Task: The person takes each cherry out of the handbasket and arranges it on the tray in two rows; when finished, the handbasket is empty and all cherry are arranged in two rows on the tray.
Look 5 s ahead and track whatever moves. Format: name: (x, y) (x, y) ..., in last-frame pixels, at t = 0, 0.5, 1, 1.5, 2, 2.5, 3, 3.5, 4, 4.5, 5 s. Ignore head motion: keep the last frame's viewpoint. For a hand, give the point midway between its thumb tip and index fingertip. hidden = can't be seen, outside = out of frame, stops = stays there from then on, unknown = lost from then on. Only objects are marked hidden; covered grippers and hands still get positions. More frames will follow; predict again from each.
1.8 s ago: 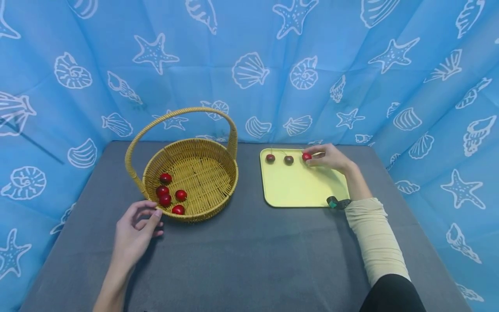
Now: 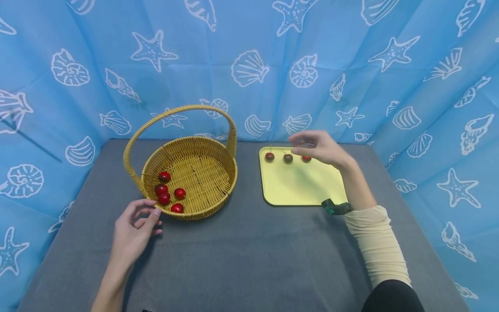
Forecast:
red cherry: (179, 194) (179, 194) (179, 194) (179, 194) (179, 194) (179, 194) (179, 197) (177, 192) (184, 180) (208, 169) (246, 154)
right hand: (295, 146) (256, 154) (209, 164) (178, 165) (171, 171) (179, 191) (181, 198) (180, 193) (187, 181) (210, 171) (249, 157)

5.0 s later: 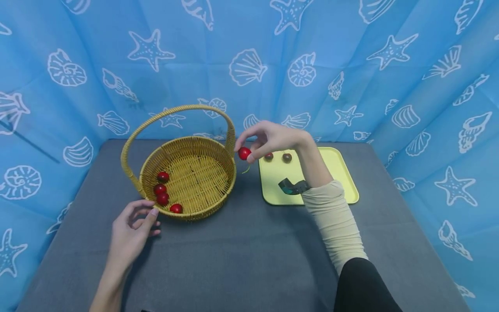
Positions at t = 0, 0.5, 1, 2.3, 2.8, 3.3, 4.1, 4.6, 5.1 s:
red cherry: (244, 153) (283, 142) (308, 140) (322, 155) stops
right hand: (248, 157) (286, 148) (310, 142) (325, 155) (325, 156) (329, 155) (328, 155) (332, 151) (311, 142)

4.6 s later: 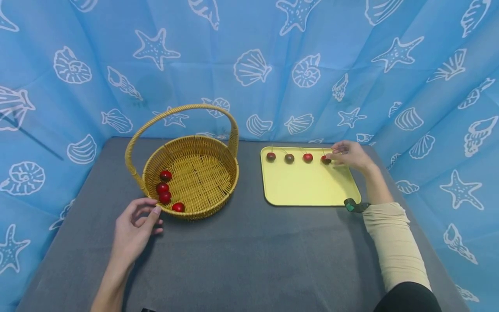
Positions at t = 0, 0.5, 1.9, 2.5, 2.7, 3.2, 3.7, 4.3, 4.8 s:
red cherry: (179, 207) (179, 207) (179, 207) (179, 207) (179, 207) (179, 207) (178, 208) (171, 200) (173, 185)
right hand: (335, 153) (315, 143) (204, 165) (168, 174) (164, 179) (175, 197) (181, 204) (175, 201) (178, 186)

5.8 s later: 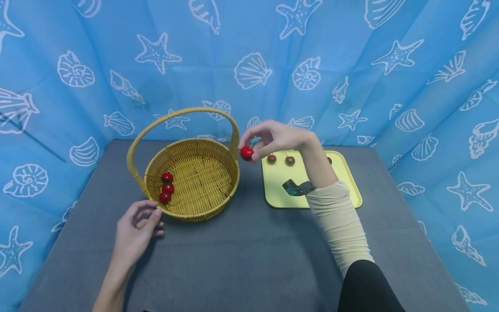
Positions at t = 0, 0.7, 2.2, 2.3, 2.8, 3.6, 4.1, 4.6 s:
red cherry: (246, 153) (284, 144) (275, 176) (274, 177) stops
right hand: (253, 156) (287, 143) (279, 180) (278, 181) (278, 180) (277, 179) stops

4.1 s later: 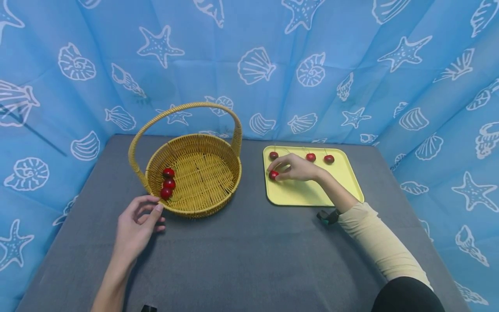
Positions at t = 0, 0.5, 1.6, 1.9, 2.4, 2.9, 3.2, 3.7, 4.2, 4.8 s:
dark red cherry: (168, 173) (168, 173) (168, 173) (168, 173) (168, 173) (168, 173) (168, 173) (170, 175) (170, 171) (180, 162)
right hand: (277, 176) (279, 174) (235, 156) (205, 155) (175, 153) (168, 162) (171, 169) (173, 178) (172, 173) (182, 163)

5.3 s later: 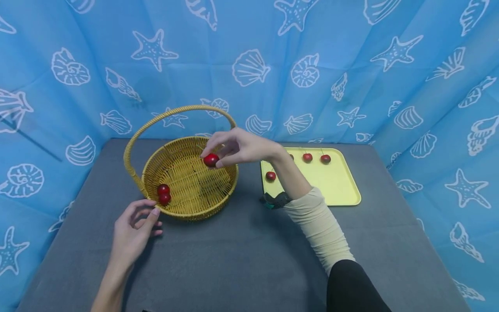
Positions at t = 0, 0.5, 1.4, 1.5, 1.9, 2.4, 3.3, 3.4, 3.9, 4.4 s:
dark red cherry: (211, 160) (257, 153) (293, 175) stops
right hand: (215, 162) (262, 156) (297, 178) (297, 179) (297, 179) (301, 176) (263, 168) (254, 168) (200, 165) (168, 162)

